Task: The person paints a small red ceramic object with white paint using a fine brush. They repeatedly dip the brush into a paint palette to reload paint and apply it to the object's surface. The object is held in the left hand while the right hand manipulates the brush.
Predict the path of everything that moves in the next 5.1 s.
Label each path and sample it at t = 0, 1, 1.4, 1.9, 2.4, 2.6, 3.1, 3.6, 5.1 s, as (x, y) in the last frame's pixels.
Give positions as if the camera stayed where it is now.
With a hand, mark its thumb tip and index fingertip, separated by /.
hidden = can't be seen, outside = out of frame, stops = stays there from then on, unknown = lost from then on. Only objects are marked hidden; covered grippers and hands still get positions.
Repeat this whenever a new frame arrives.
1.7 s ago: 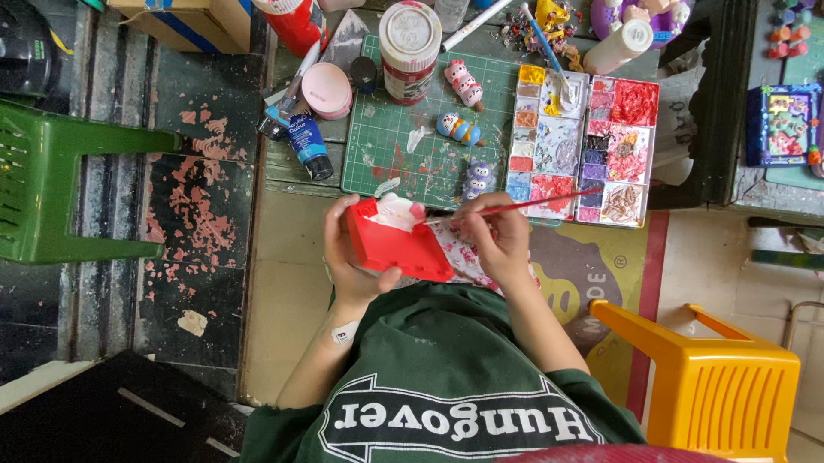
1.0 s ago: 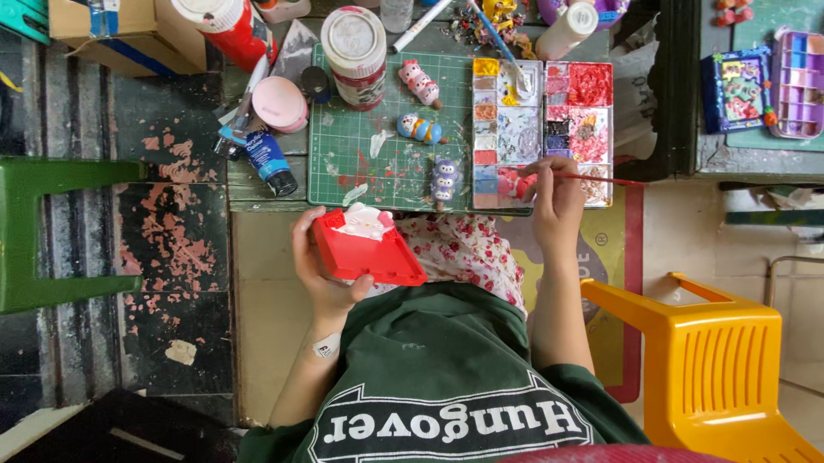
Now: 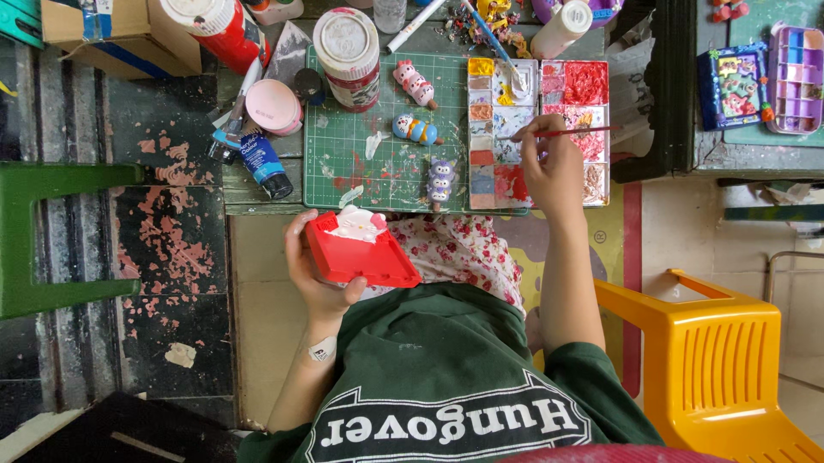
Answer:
red ceramic piece with white figure: (359, 250) (358, 249) (360, 249) (370, 259) (376, 262) (376, 260) (374, 260) (373, 260) (365, 244)
fine red paintbrush: (554, 134) (551, 142) (555, 155) (521, 193) (478, 201) (474, 200) (474, 194) (473, 189) (639, 216)
left hand: (366, 275)/(310, 214) (364, 276)/(308, 213) (367, 276)/(310, 212) (377, 286)/(324, 214) (388, 289)/(332, 216) (388, 288)/(330, 216) (386, 286)/(328, 216) (385, 287)/(328, 216) (364, 263)/(317, 204)
right hand: (525, 138)/(525, 136) (524, 141)/(523, 140) (533, 145)/(529, 143) (483, 191)/(484, 190) (425, 213)/(428, 212) (421, 213)/(426, 211) (427, 202)/(428, 203) (423, 202)/(426, 204) (612, 201)/(600, 207)

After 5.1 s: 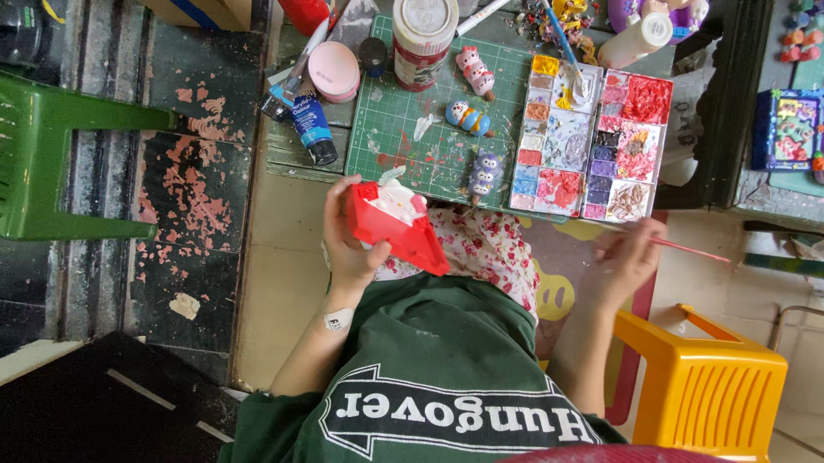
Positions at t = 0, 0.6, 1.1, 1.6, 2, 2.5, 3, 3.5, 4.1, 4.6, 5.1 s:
red ceramic piece with white figure: (393, 226) (416, 252) (416, 253) (417, 253) (379, 225) (291, 210) (291, 219) (314, 230) (347, 236) stops
fine red paintbrush: (669, 244) (525, 225) (527, 218) (532, 205) (552, 190) (413, 184) (408, 192) (446, 210) (530, 173) (547, 185) (525, 190)
left hand: (390, 245)/(351, 179) (424, 281)/(382, 198) (425, 283)/(383, 198) (425, 281)/(382, 197) (385, 251)/(333, 187) (275, 242)/(231, 196) (287, 250)/(232, 203) (328, 251)/(257, 203) (349, 260)/(298, 195) (313, 240)/(317, 187) (329, 255)/(303, 191)
right hand: (644, 225)/(631, 229) (482, 220)/(486, 220) (481, 211)/(482, 213) (496, 199)/(497, 200) (508, 183)/(508, 184) (398, 176)/(388, 172) (369, 193)/(380, 181) (397, 191)/(407, 184) (483, 177)/(482, 171) (499, 175)/(503, 178) (485, 178)/(479, 175)

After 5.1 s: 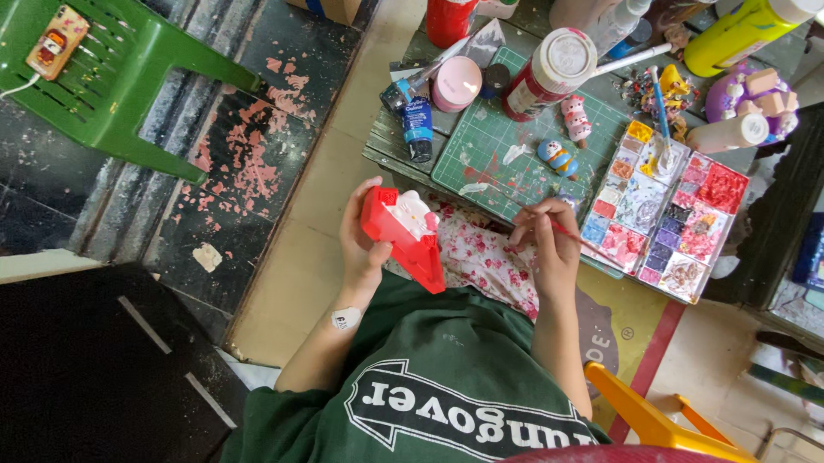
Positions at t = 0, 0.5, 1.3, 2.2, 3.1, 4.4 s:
red ceramic piece with white figure: (404, 235) (393, 233) (382, 171) (384, 173) (372, 177) (373, 174)
fine red paintbrush: (577, 239) (581, 243) (777, 68) (630, 3) outside outside
left hand: (388, 245)/(372, 181) (352, 219)/(383, 180) (343, 157)/(360, 114) (361, 169)/(360, 121) (346, 174)/(347, 124) (347, 170)/(346, 122)
right hand: (542, 218)/(537, 213) (550, 224)/(550, 219) (805, 60)/(772, 70) outside outside outside

